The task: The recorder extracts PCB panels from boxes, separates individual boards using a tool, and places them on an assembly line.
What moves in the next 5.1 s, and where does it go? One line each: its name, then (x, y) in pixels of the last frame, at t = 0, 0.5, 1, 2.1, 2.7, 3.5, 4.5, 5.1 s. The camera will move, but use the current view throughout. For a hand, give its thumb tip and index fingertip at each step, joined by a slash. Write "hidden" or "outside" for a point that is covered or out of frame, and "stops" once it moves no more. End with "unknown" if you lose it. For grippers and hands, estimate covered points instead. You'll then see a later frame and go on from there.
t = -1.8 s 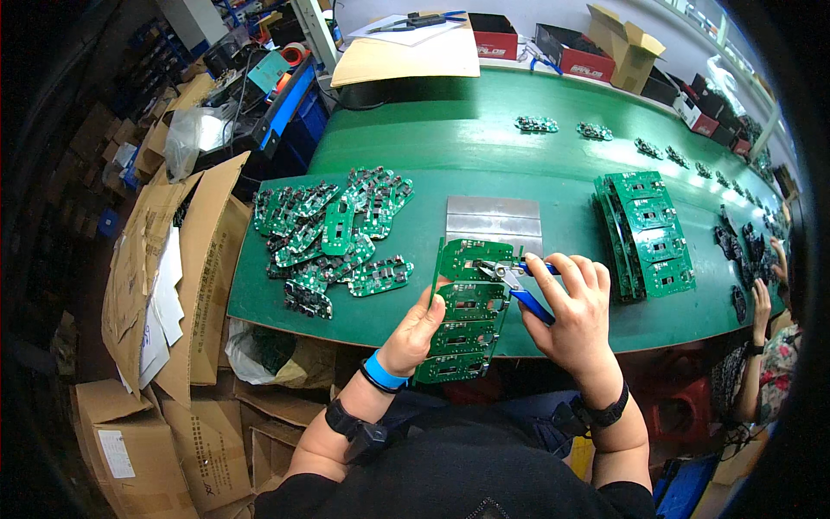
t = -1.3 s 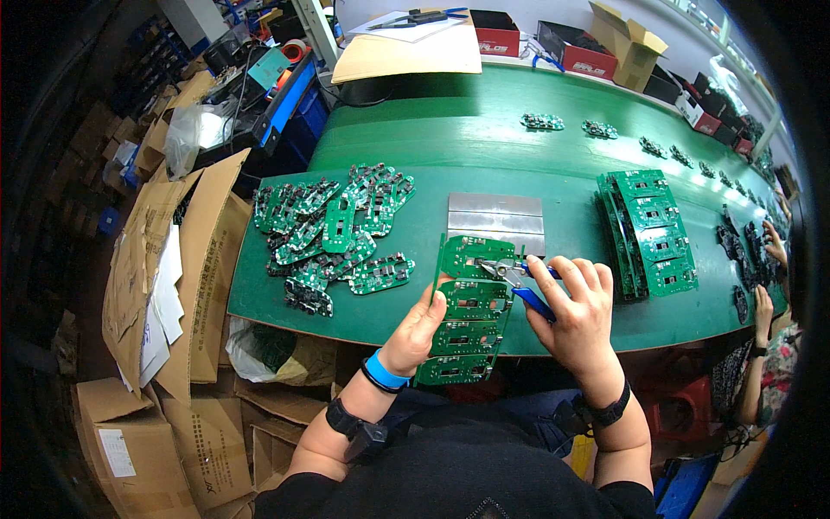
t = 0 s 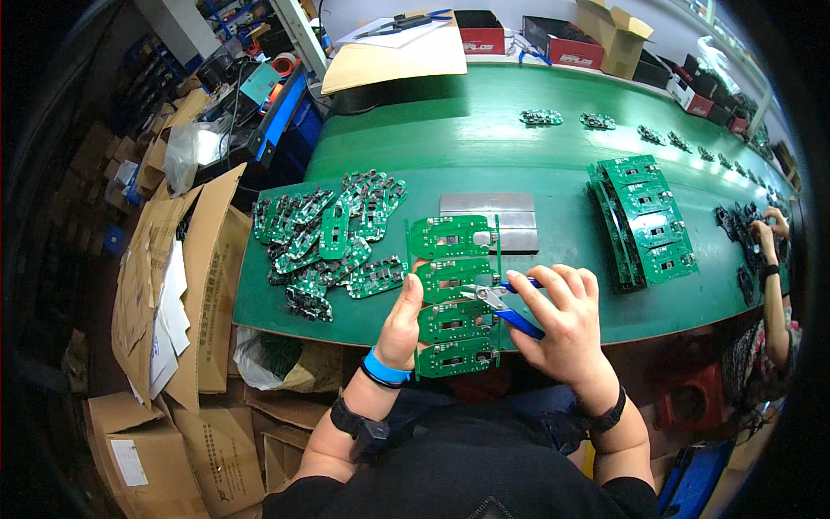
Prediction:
blue-handled cutters: (503, 302) (499, 296) (501, 295) (539, 285) (491, 317) (525, 288) (483, 332) (482, 327)
green four-board PCB panel: (456, 297) (459, 298) (462, 297) (445, 291) (453, 281) (431, 295) (439, 264) (439, 260)
left hand: (408, 272)/(452, 259) (422, 274)/(451, 253) (427, 273)/(459, 253) (388, 263)/(449, 251) (406, 255)/(443, 234) (382, 264)/(437, 250) (394, 238)/(432, 224) (385, 234)/(438, 221)
right hand: (521, 326)/(516, 277) (520, 320)/(516, 273) (521, 321)/(517, 275) (547, 312)/(553, 269) (517, 338)/(509, 291) (536, 311)/(539, 272) (519, 352)/(504, 307) (518, 349)/(503, 305)

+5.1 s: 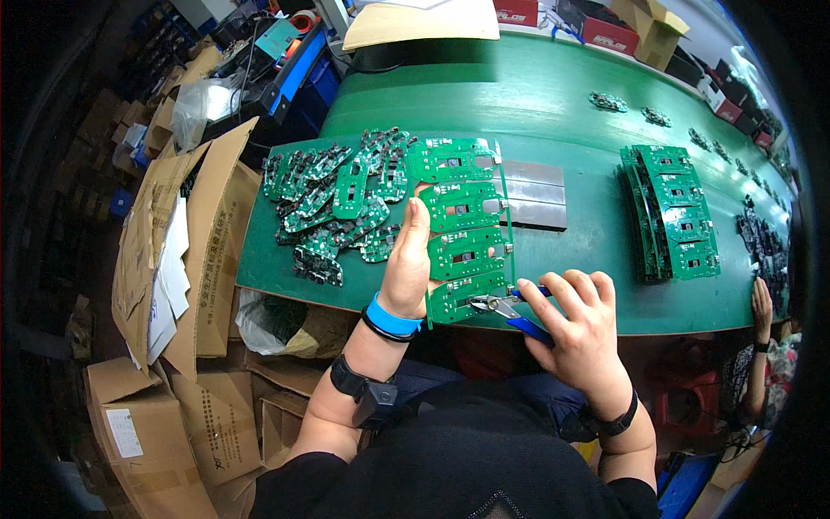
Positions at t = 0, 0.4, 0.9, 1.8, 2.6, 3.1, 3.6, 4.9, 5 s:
blue-handled cutters: (512, 310) (514, 310) (523, 305) (525, 297) (580, 262) (574, 256) stops
green four-board PCB panel: (463, 230) (465, 231) (457, 234) (440, 235) (463, 274) (477, 267) (509, 155) (497, 152) (504, 156)
left hand: (407, 196)/(464, 187) (406, 197)/(465, 189) (405, 202)/(454, 192) (386, 209)/(441, 196) (414, 234)/(477, 229) (437, 221)/(481, 214) (513, 154)/(524, 131) (513, 149)/(509, 131) (526, 148)/(517, 142)
right hand: (537, 333)/(528, 284) (538, 337)/(528, 285) (539, 329)/(536, 282) (541, 321)/(540, 275) (578, 285)/(589, 249) (544, 255)/(545, 251) (512, 252)/(529, 265) (566, 199)/(574, 186) (564, 196)/(567, 188)

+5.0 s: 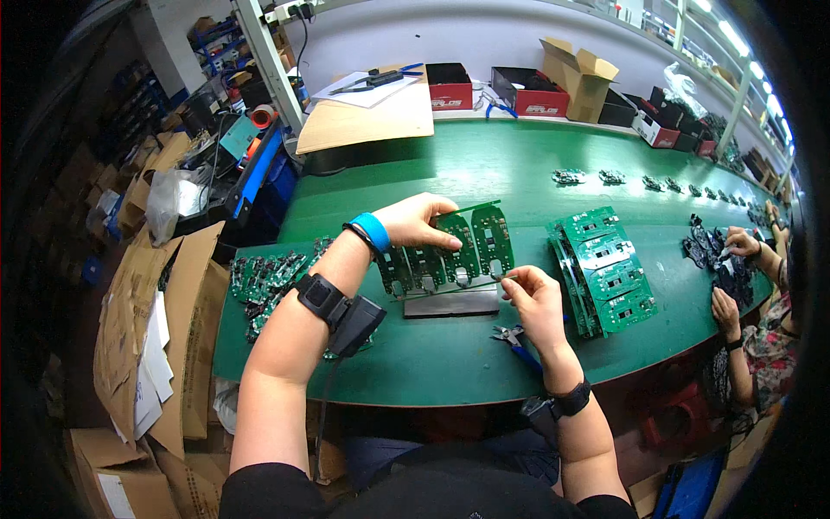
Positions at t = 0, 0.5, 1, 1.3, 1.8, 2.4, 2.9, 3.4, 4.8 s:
green four-board PCB panel: (445, 252) (435, 268) (445, 264) (447, 256) (449, 267) hidden hidden hidden hidden
small green circuit board: hidden hidden hidden hidden hidden (404, 260) (376, 223) (381, 205) (329, 202)
small green circuit board: hidden hidden hidden hidden hidden (434, 255) (390, 202) (387, 182) (399, 185)
small green circuit board: hidden hidden hidden hidden hidden (466, 253) hidden hidden (494, 179)
small green circuit board: hidden hidden hidden hidden hidden (493, 259) (522, 213) (542, 177) (556, 174)
thin green PCB edge strip: (449, 288) (434, 331) stops
thin green PCB edge strip: (464, 208) (454, 221) hidden hidden hidden (451, 290) stops
left hand: (463, 244)/(458, 236) (448, 235)/(446, 247) (443, 268)/(439, 259) (441, 262)/(434, 249) (439, 273)/(437, 259) (440, 238)/(437, 222) (387, 195)/(372, 188) (382, 181)/(368, 183) (318, 193)/(309, 187)
right hand: (506, 280)/(510, 271) (504, 311)/(506, 272) (469, 257)/(471, 249) (471, 250)/(476, 243) (476, 263)/(480, 256) (468, 227)/(468, 225) (488, 160)/(487, 163) (495, 172)/(496, 173) (475, 182)/(472, 176)

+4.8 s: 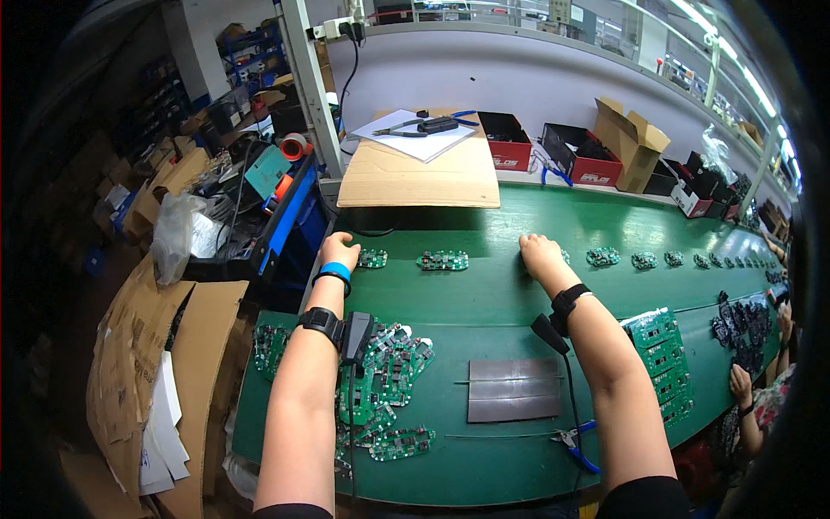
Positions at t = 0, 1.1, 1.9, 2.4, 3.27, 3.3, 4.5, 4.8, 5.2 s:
blue-handled cutters: (575, 441) (575, 441) (575, 441) (579, 438) (585, 433) (585, 432) (531, 426) (531, 427) (543, 436)
green four-board PCB panel: (661, 363) (651, 355) (676, 355) (559, 405) (475, 437) (475, 438) (486, 459) (486, 460) (451, 453)
small green circuit board: (370, 259) (464, 372) stops
small green circuit board: (555, 257) (627, 342) stops
thin green PCB edge strip: (499, 435) (499, 435) (533, 429) (534, 426) stops
thin green PCB edge strip: (511, 379) (511, 356) (531, 400) (532, 407) (534, 420) stops
left hand: (357, 246)/(347, 237) (467, 351)/(467, 346) (509, 435)/(519, 412) (525, 420)/(531, 394) (443, 426)/(470, 411) (443, 427)/(471, 412) (463, 453)/(473, 423) (466, 455)/(476, 423) (411, 433)/(460, 420)
right hand: (529, 254)/(526, 247) (630, 407)/(668, 341) (654, 401)/(701, 344) (547, 466)/(597, 399) (577, 452)/(589, 428) (581, 451)/(590, 428) (547, 450)/(553, 414) (548, 448)/(553, 417) (554, 457)/(560, 426)

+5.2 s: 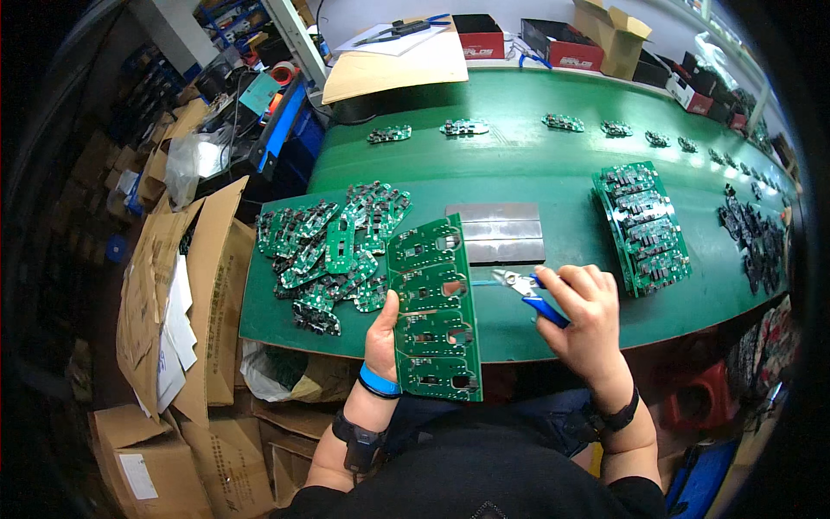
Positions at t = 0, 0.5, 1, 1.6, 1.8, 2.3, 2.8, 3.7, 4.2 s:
blue-handled cutters: (532, 292) (538, 286) (498, 303) (499, 305) (499, 304) (528, 298) (533, 293) (496, 326) (497, 325)
green four-board PCB panel: (434, 309) (443, 302) (456, 301) (457, 302) (458, 300) (438, 304) (440, 300) (453, 285) (452, 284)
left hand: (393, 288)/(443, 276) (391, 287)/(446, 275) (423, 291)/(446, 266) (427, 291)/(442, 264) (425, 290)/(440, 263) (398, 284)/(445, 269) (390, 281)/(445, 263) (413, 271)/(437, 249) (413, 269)/(435, 249)
right hand: (545, 315)/(543, 270) (551, 313)/(555, 262) (521, 328)/(514, 275) (525, 329)/(513, 275) (521, 329)/(514, 277) (540, 322)/(539, 276) (543, 317)/(548, 268) (520, 349)/(508, 297) (519, 348)/(509, 298)

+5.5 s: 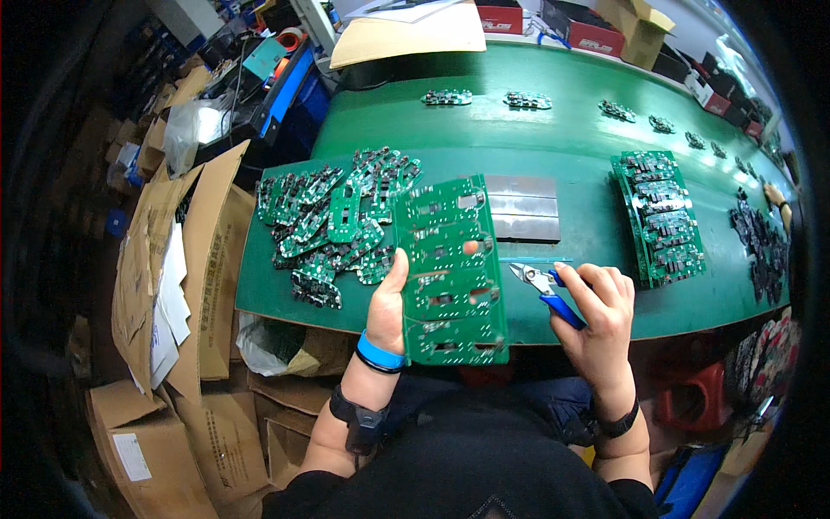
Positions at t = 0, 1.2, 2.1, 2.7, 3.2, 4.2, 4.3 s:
blue-handled cutters: (547, 288) (509, 329) (544, 287) (574, 282) (597, 266) stops
green four-board PCB panel: (450, 272) (456, 249) (453, 283) (463, 298) (467, 284) (521, 178) (523, 179)
thin green PCB edge strip: (538, 261) (538, 261) (538, 261) (538, 261) (542, 261) (488, 260) (490, 261)
thin green PCB edge strip: (538, 259) (538, 259) (538, 259) (538, 259) (542, 260) (488, 259) (490, 259)
left hand: (403, 243)/(457, 232) (420, 225)/(449, 205) (403, 254)/(460, 239) (419, 266)/(473, 255) (428, 255)/(469, 244) (516, 176)/(533, 154) (515, 177)/(532, 155)
right hand: (557, 315)/(563, 269) (532, 351)/(523, 302) (550, 309)/(554, 267) (570, 308)/(582, 270) (545, 274)/(549, 273) (521, 264)/(518, 257) (524, 260)/(519, 253)

